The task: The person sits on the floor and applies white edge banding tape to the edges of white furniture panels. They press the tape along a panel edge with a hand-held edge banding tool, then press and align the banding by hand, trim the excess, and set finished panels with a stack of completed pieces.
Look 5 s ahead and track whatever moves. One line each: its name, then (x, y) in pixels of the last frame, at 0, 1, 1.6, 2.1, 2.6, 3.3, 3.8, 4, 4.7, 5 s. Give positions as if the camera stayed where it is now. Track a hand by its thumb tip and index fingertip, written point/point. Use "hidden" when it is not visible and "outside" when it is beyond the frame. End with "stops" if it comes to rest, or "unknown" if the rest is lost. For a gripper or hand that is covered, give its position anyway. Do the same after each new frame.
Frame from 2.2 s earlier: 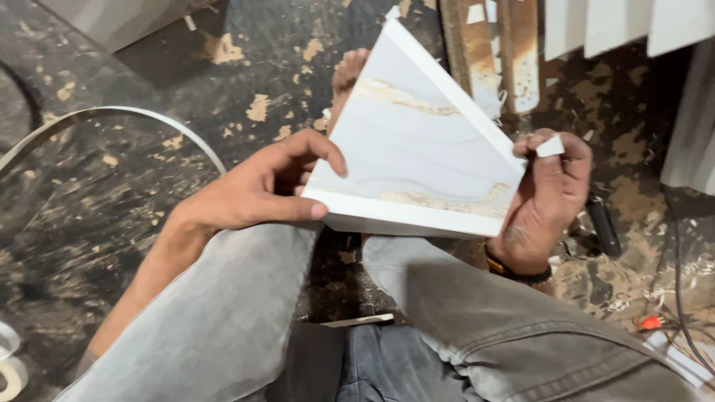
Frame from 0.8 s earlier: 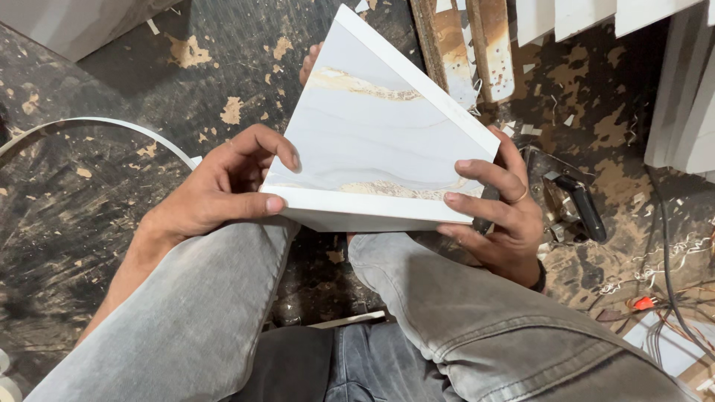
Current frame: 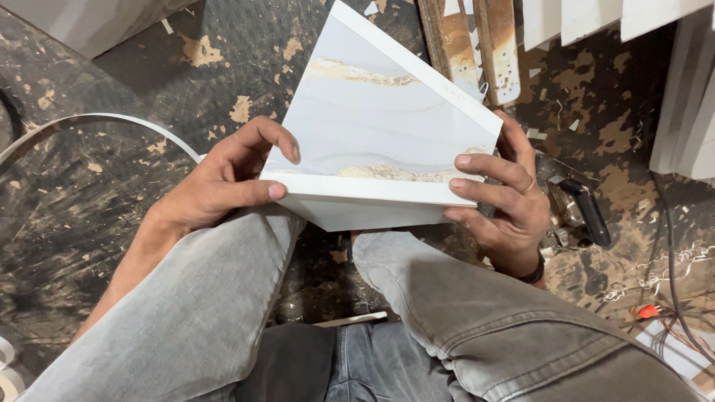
left hand: (280, 196)/(286, 161) (279, 188)/(284, 156) (278, 189)/(283, 157) (278, 189)/(282, 161) (277, 187)/(281, 159) (298, 204)/(306, 171) (287, 202)/(293, 167) (284, 199)/(288, 165) stops
right hand: (441, 217)/(457, 189) (441, 215)/(457, 172) (437, 209)/(458, 177) (437, 204)/(458, 179) (442, 197)/(460, 177) (490, 171)/(479, 165) (433, 223)/(448, 191) (436, 216)/(449, 197) (456, 216)/(448, 185) (458, 213)/(448, 184)

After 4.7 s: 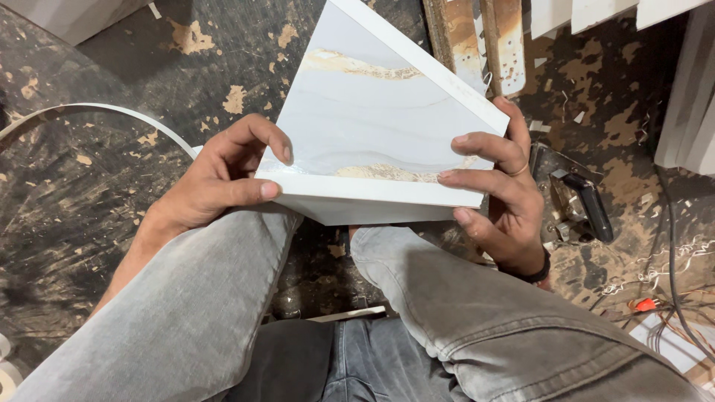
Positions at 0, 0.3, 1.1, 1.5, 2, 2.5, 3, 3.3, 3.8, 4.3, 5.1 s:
white marble-patterned trapezoid box: (378, 121) (379, 121) (380, 119) (380, 123) (376, 120) (374, 118) (374, 116) (377, 108) (401, 46) (386, 48) (386, 48)
long white edge banding strip: (80, 105) (80, 105) (80, 105) (80, 105) (80, 105) (80, 105) (80, 105) (80, 105) (80, 105) (80, 105) outside
left hand: (274, 195)/(279, 159) (275, 194)/(280, 158) (277, 193)/(282, 159) (265, 174)/(296, 148) (281, 190)/(299, 149) (273, 187)/(286, 149) (272, 183)/(282, 144) (270, 158)/(276, 109) (320, 140)/(329, 102) (220, 131)/(219, 91) (58, 35)/(15, 5)
right hand: (458, 213)/(450, 182) (460, 210)/(450, 180) (429, 210)/(449, 179) (429, 209)/(454, 176) (428, 209)/(455, 166) (426, 206)/(451, 158) (425, 201)/(454, 142) (436, 187)/(513, 88) (464, 104)/(513, 41) (485, 102)/(509, 81) (423, 174)/(408, 165)

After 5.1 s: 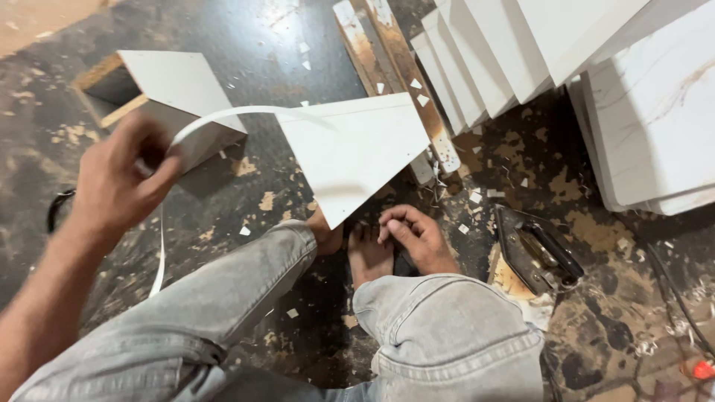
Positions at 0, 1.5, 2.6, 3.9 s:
white marble-patterned trapezoid box: (352, 151) (349, 150) (339, 142) (339, 142)
long white edge banding strip: (207, 118) (250, 242) (316, 231) (307, 238)
black-handled clothes iron: (536, 251) hidden hidden (526, 226)
left hand: (182, 160)/(167, 150) (344, 229)/(337, 210) (400, 173)/(401, 159) (398, 173)/(401, 159)
right hand: (390, 223)/(382, 221) (421, 141)/(432, 123) (428, 147)/(440, 126) (532, 251)/(540, 245)

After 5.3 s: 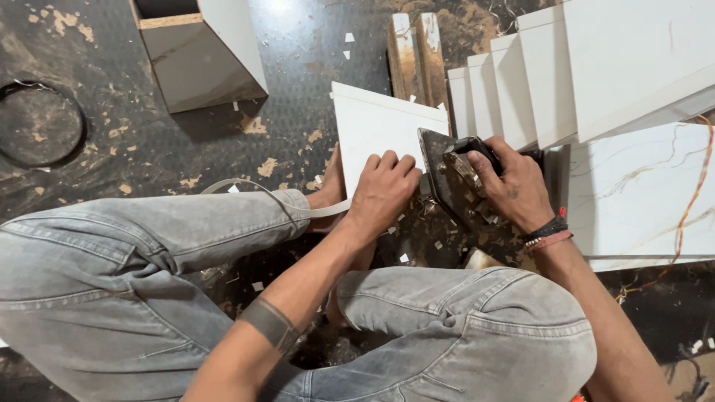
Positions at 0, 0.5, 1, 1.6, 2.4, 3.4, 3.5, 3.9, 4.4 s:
long white edge banding strip: (313, 212) (286, 209) (294, 212) (290, 209) (284, 206) (265, 182) (269, 184) (271, 184) (276, 184)
black-handled clothes iron: (464, 179) (445, 182) (479, 189) (468, 196) (432, 201) (388, 208) (387, 209) (379, 210) (377, 209)
left hand: (403, 181)/(410, 174) (383, 193)/(382, 188) (386, 189)/(384, 185) (382, 188)/(378, 185) (378, 187)/(373, 185) (342, 198)/(337, 201) (342, 198)/(337, 202) (346, 197)/(341, 199) (352, 190)/(345, 194)
right hand: (471, 154)/(482, 152) (450, 160)/(463, 160) (482, 157)/(492, 161) (471, 165)/(484, 166) (438, 183)/(449, 174) (389, 191)/(402, 187) (386, 192)/(398, 188) (381, 190)/(387, 193) (381, 186)/(388, 190)

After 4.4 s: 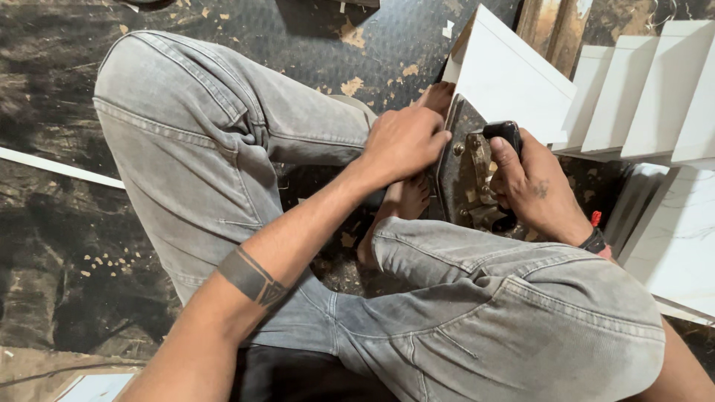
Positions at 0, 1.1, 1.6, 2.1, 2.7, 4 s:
white marble-patterned trapezoid box: (508, 76) (508, 76) (508, 76) (508, 76) (508, 76) (526, 94)
long white edge banding strip: (360, 106) (399, 77) stops
black-handled clothes iron: (475, 164) (483, 162) (504, 161) (571, 178) (517, 243) hidden
left hand: (447, 137)/(435, 140) (429, 134)/(433, 130) (443, 143)/(438, 138) (442, 143)/(436, 132) (446, 154)/(449, 134) (445, 153)/(445, 142)
right hand: (495, 140)/(491, 149) (495, 139)/(496, 152) (522, 142)/(532, 149) (599, 148)/(594, 159) (515, 247)/(519, 250) (452, 79)/(471, 50)

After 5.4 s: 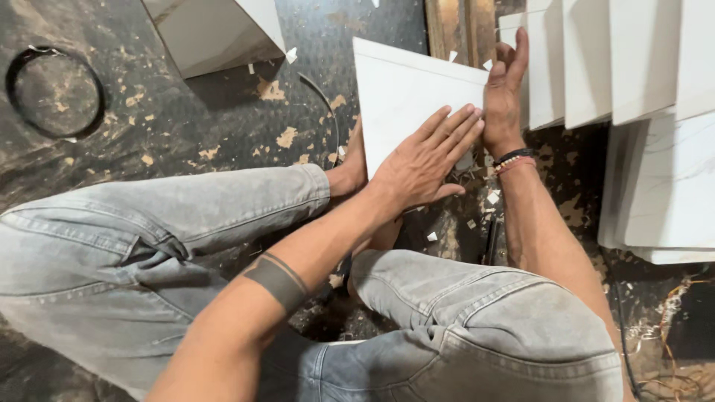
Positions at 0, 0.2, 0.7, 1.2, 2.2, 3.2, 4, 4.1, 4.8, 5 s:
white marble-patterned trapezoid box: (411, 98) (410, 97) (403, 107) (409, 104) (414, 103) (414, 103) (416, 106) (423, 101) (430, 133) (423, 145)
left hand: (465, 195)/(477, 120) (429, 213)/(442, 148) (372, 229)/(390, 179) (368, 221)/(388, 180) (370, 224)/(392, 177) (367, 209)/(397, 171) (376, 179)/(386, 135) (378, 167)/(382, 123) (377, 121)/(381, 108) (369, 132)/(375, 119)
right hand: (496, 61)/(521, 20) (494, 61)/(523, 24) (416, 104)/(448, 47) (482, 71)/(514, 35) (496, 124)/(513, 119) (406, 187)/(434, 138) (467, 147)/(484, 116) (473, 145)/(487, 117) (491, 123)/(496, 110) (486, 141)/(496, 123)

